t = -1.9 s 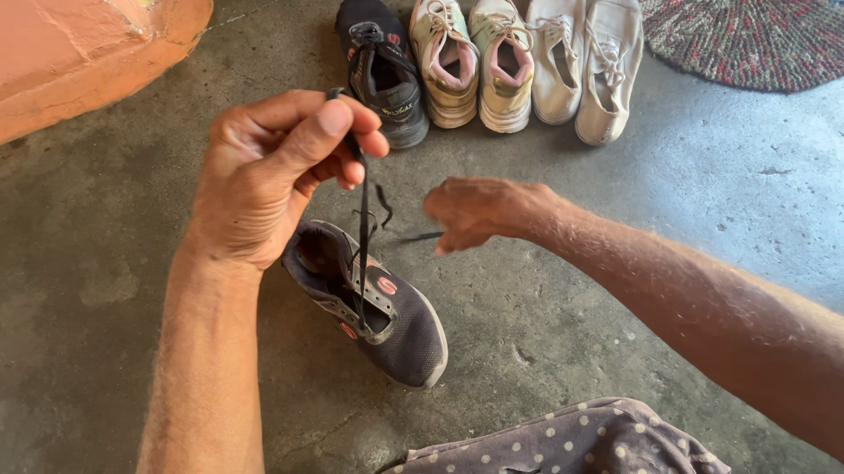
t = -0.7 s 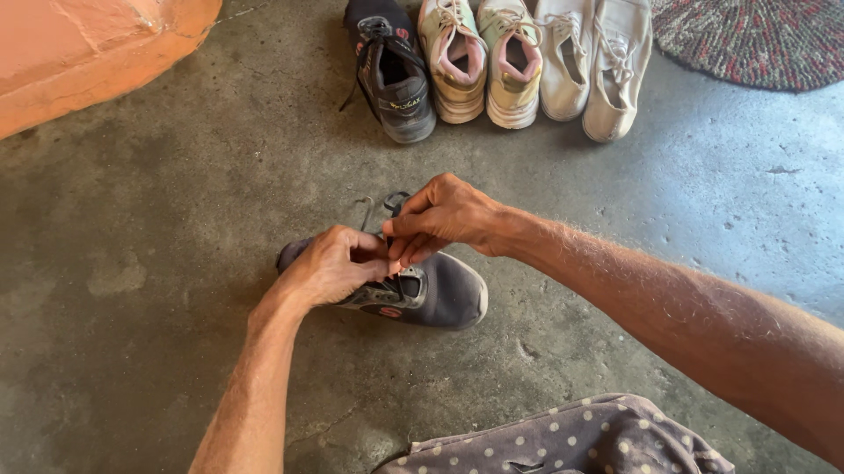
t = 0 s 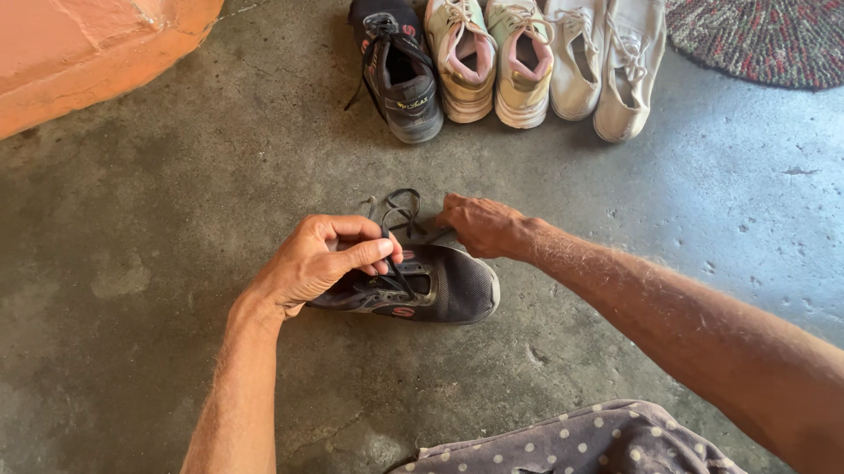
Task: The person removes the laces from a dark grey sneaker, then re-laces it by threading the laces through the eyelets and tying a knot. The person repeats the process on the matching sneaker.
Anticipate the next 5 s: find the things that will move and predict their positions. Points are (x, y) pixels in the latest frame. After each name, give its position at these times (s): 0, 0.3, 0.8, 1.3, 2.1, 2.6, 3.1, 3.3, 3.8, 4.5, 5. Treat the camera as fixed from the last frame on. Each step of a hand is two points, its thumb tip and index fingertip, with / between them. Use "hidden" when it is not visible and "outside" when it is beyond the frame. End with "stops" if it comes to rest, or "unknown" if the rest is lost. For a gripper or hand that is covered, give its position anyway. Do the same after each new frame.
black shoelace: (397, 229) (399, 228) (381, 195) (414, 203) stops
left hand: (388, 246)/(394, 256) (377, 220)/(386, 230) (345, 168)/(360, 188) (361, 212)/(355, 188) (398, 273)/(411, 252) (406, 275)/(410, 249) (408, 277)/(410, 245) (407, 276)/(410, 246) (410, 268)/(406, 253) stops
right hand: (459, 238)/(437, 226) (460, 233)/(452, 224) (428, 201)/(425, 197) (425, 242)/(420, 232) (426, 243)/(427, 239) (427, 245)/(428, 239) (427, 252)/(427, 239) (427, 250)/(427, 241) (422, 252)/(429, 251) (417, 239)/(430, 246) (423, 247)/(427, 248)

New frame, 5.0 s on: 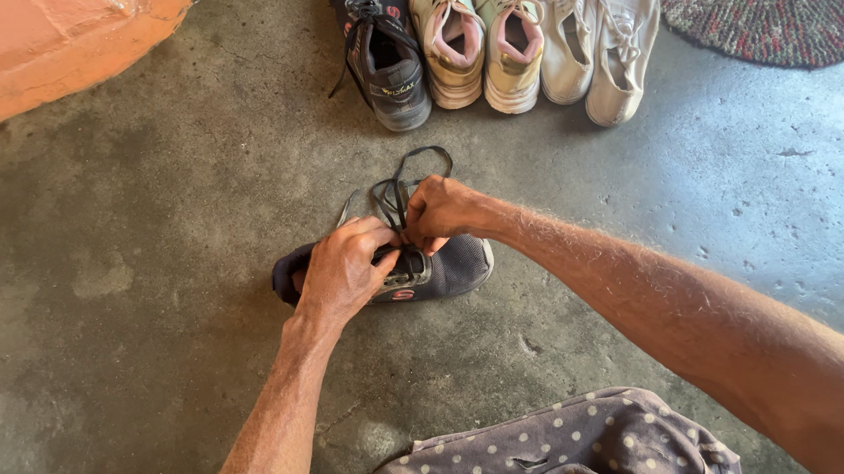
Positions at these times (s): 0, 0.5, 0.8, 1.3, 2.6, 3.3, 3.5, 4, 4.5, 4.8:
left hand: (398, 254)/(392, 242) (397, 252)/(393, 241) (395, 252)/(393, 241) (396, 249)/(393, 240) (396, 246)/(393, 238) (398, 245)/(396, 228) (397, 243)/(400, 228) (391, 234)/(400, 228) (388, 230)/(394, 222) (389, 227)/(392, 220)
right hand: (411, 239)/(415, 239) (406, 227)/(416, 228) (406, 228)/(419, 233) (406, 227)/(419, 232) (408, 229)/(421, 234) (408, 231)/(415, 235) (414, 226)/(416, 228) (424, 229)/(421, 228) (404, 237)/(408, 229) (399, 237)/(409, 231)

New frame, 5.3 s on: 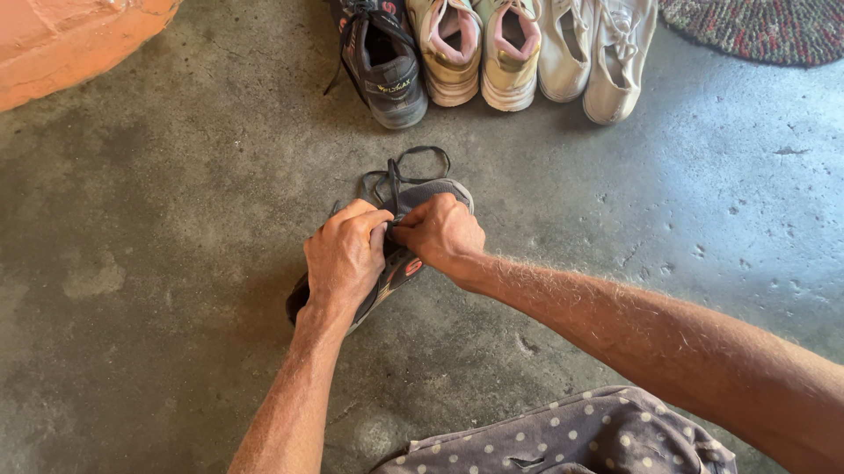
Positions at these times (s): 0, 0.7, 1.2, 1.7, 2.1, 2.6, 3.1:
left hand: (384, 223)/(386, 216) (382, 244)/(385, 235) (390, 246)/(390, 230) (394, 238)/(389, 230) (396, 245)/(393, 242) (391, 243)/(389, 252) (384, 257)/(386, 265)
right hand: (392, 235)/(402, 228) (401, 231)/(405, 228) (406, 230)/(409, 230) (418, 232)/(402, 230) (415, 255)/(410, 194) (434, 289)/(419, 201) (437, 270)/(420, 187)

